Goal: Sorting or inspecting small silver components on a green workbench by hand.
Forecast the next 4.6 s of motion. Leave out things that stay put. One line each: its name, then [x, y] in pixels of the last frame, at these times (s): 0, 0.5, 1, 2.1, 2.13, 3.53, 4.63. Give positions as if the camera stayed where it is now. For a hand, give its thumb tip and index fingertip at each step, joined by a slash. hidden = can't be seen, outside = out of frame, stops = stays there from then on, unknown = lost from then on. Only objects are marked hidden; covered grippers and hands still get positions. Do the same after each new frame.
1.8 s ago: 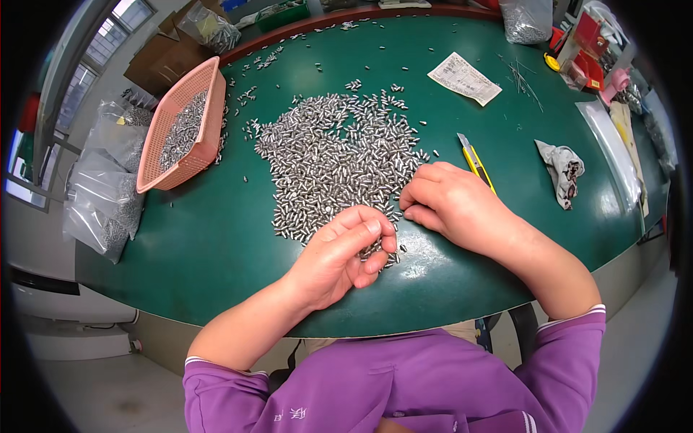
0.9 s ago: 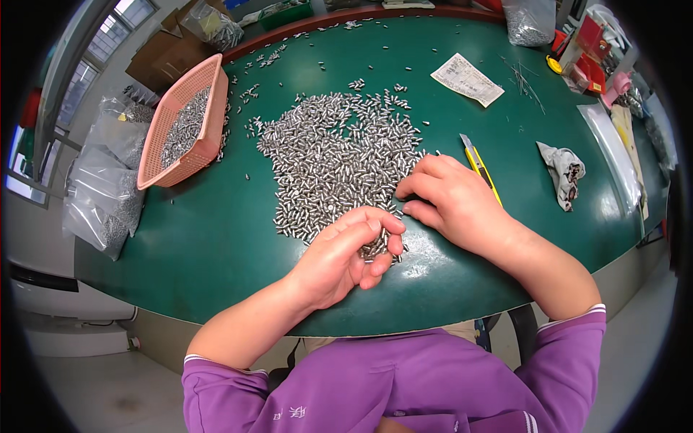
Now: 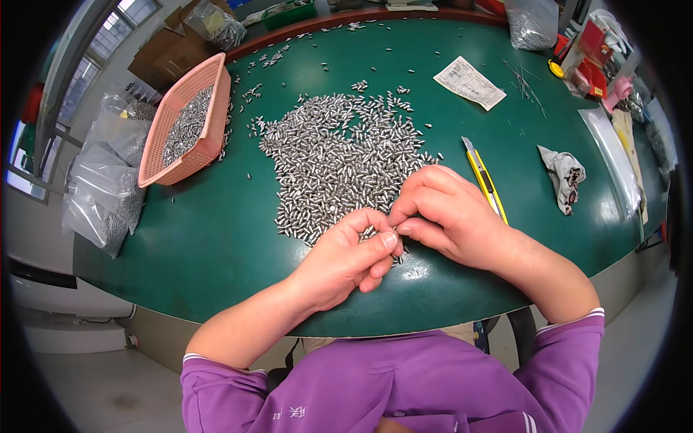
handful of small silver components: [369, 233] [376, 251] [374, 254] [370, 230] [370, 230] [371, 246] [369, 242]
left hand: [389, 230]/[393, 230] [383, 224]/[395, 230] [385, 227]/[395, 231] [389, 231]/[395, 221] [389, 232]/[395, 222] [378, 221]/[388, 222] [369, 213]/[387, 223]
right hand: [404, 227]/[401, 216] [414, 219]/[407, 210] [410, 216]/[413, 203] [399, 225]/[398, 216] [399, 227]/[396, 218] [410, 227]/[408, 220] [411, 218]/[405, 208]

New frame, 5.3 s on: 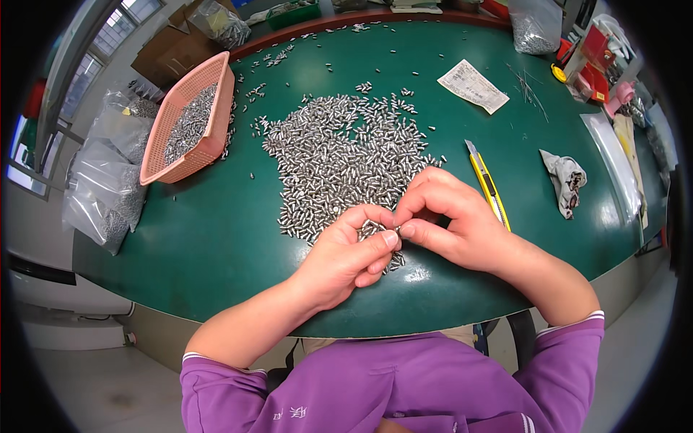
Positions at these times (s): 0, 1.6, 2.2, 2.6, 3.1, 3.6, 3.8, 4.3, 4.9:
handful of small silver components: [370, 231] [371, 249] [373, 251] [373, 249] [369, 229] [376, 250] [374, 250] [367, 243] [309, 187]
left hand: [389, 230]/[394, 224] [379, 216]/[387, 224] [386, 224]/[394, 226] [382, 221]/[394, 227] [389, 230]/[392, 221] [385, 223]/[392, 224] [384, 221]/[392, 224] [384, 221]/[390, 221] [301, 156]/[311, 159]
right hand: [405, 230]/[403, 220] [412, 224]/[407, 215] [410, 219]/[404, 209] [409, 227]/[405, 215] [405, 229]/[404, 217] [405, 227]/[398, 215] [407, 228]/[393, 209] [407, 229]/[392, 216] [408, 225]/[398, 214]

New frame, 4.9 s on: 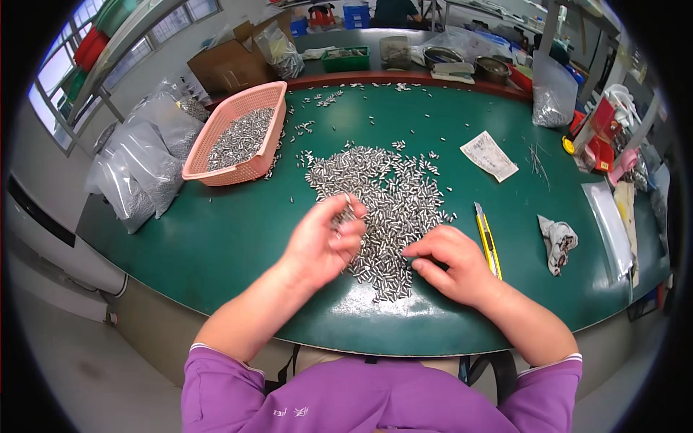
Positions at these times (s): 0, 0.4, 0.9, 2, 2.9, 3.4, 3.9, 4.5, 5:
pile of small silver components: [381, 210] [381, 210] [381, 210] [376, 209] [388, 213] [384, 216] [394, 215] [388, 223] [385, 224]
handful of small silver components: [342, 220] [236, 110] hidden hidden hidden hidden hidden hidden hidden
left hand: [341, 192]/[348, 197] [207, 79]/[224, 91] [220, 103]/[235, 100] [359, 169]/[362, 159] [390, 175]/[398, 156] [405, 173]/[415, 169] [398, 237]/[413, 230] [365, 185]/[370, 176] [377, 176]/[380, 172]
right hand: [418, 265]/[411, 254] [413, 268]/[407, 260] [430, 242]/[425, 230] [446, 228]/[437, 210] [435, 236]/[420, 220] [446, 225]/[437, 202] [443, 231]/[430, 211] [435, 241]/[420, 228] [433, 240]/[421, 230]

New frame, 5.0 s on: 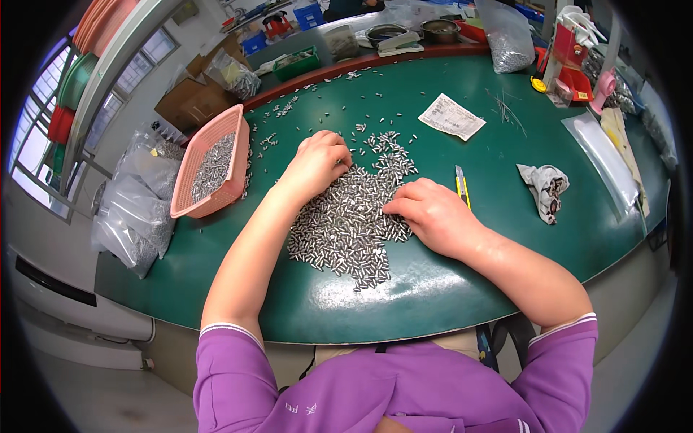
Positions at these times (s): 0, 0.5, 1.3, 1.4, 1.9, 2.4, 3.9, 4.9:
left hand: [343, 169]/[345, 164] [323, 160]/[321, 157] [314, 180]/[329, 172] [340, 214]/[358, 205] [361, 250]/[377, 247] [380, 267]/[384, 262] [379, 263]/[387, 265] [372, 258]/[383, 258]
right hand: [407, 217]/[391, 211] [405, 218]/[390, 211] [417, 206]/[410, 200] [419, 216]/[414, 211] [414, 237]/[411, 232] [392, 258]/[386, 251] [392, 262]/[387, 251] [405, 251]/[404, 240]

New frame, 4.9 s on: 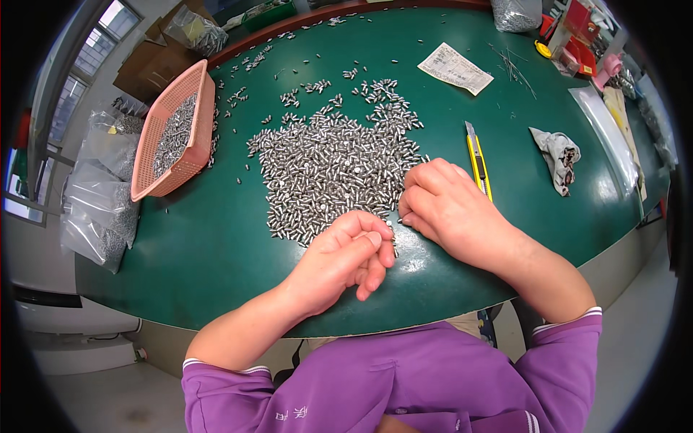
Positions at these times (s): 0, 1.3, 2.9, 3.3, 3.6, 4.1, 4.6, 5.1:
left hand: [374, 231]/[387, 230] [382, 236]/[387, 231] [360, 214]/[387, 224] [359, 214]/[387, 226] [363, 214]/[388, 225] [386, 233]/[393, 239] [375, 229]/[396, 235] [379, 228]/[389, 231]
right hand: [411, 220]/[411, 208] [401, 231]/[399, 220] [427, 209]/[424, 192] [422, 209]/[418, 198] [419, 220]/[417, 212] [403, 236]/[401, 224] [407, 221]/[404, 211] [408, 213]/[403, 205]

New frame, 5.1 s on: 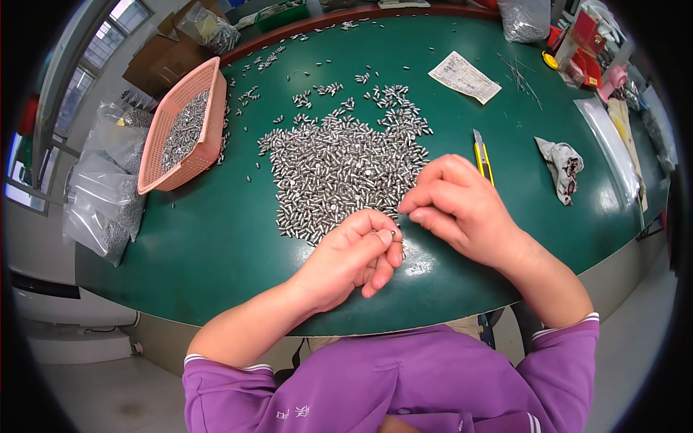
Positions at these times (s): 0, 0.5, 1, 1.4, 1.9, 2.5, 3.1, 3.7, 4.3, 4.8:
handful of small silver components: [381, 247] [379, 245] [378, 243] [380, 249] [382, 242] [377, 239] [382, 243] [372, 233] [380, 248] [370, 234]
left hand: [387, 230]/[396, 233] [375, 219]/[396, 233] [385, 230]/[395, 233] [384, 227]/[394, 235] [377, 223]/[394, 235] [390, 235]/[396, 235] [375, 229]/[395, 233] [391, 233]/[397, 227] [378, 225]/[393, 227] [390, 235]/[396, 230]
right hand: [416, 217]/[411, 208] [423, 217]/[421, 208] [411, 229]/[412, 217] [423, 210]/[423, 201] [431, 210]/[430, 201] [408, 233]/[401, 223] [422, 211]/[421, 204] [406, 233]/[402, 223] [417, 222]/[414, 212] [412, 227]/[408, 216]

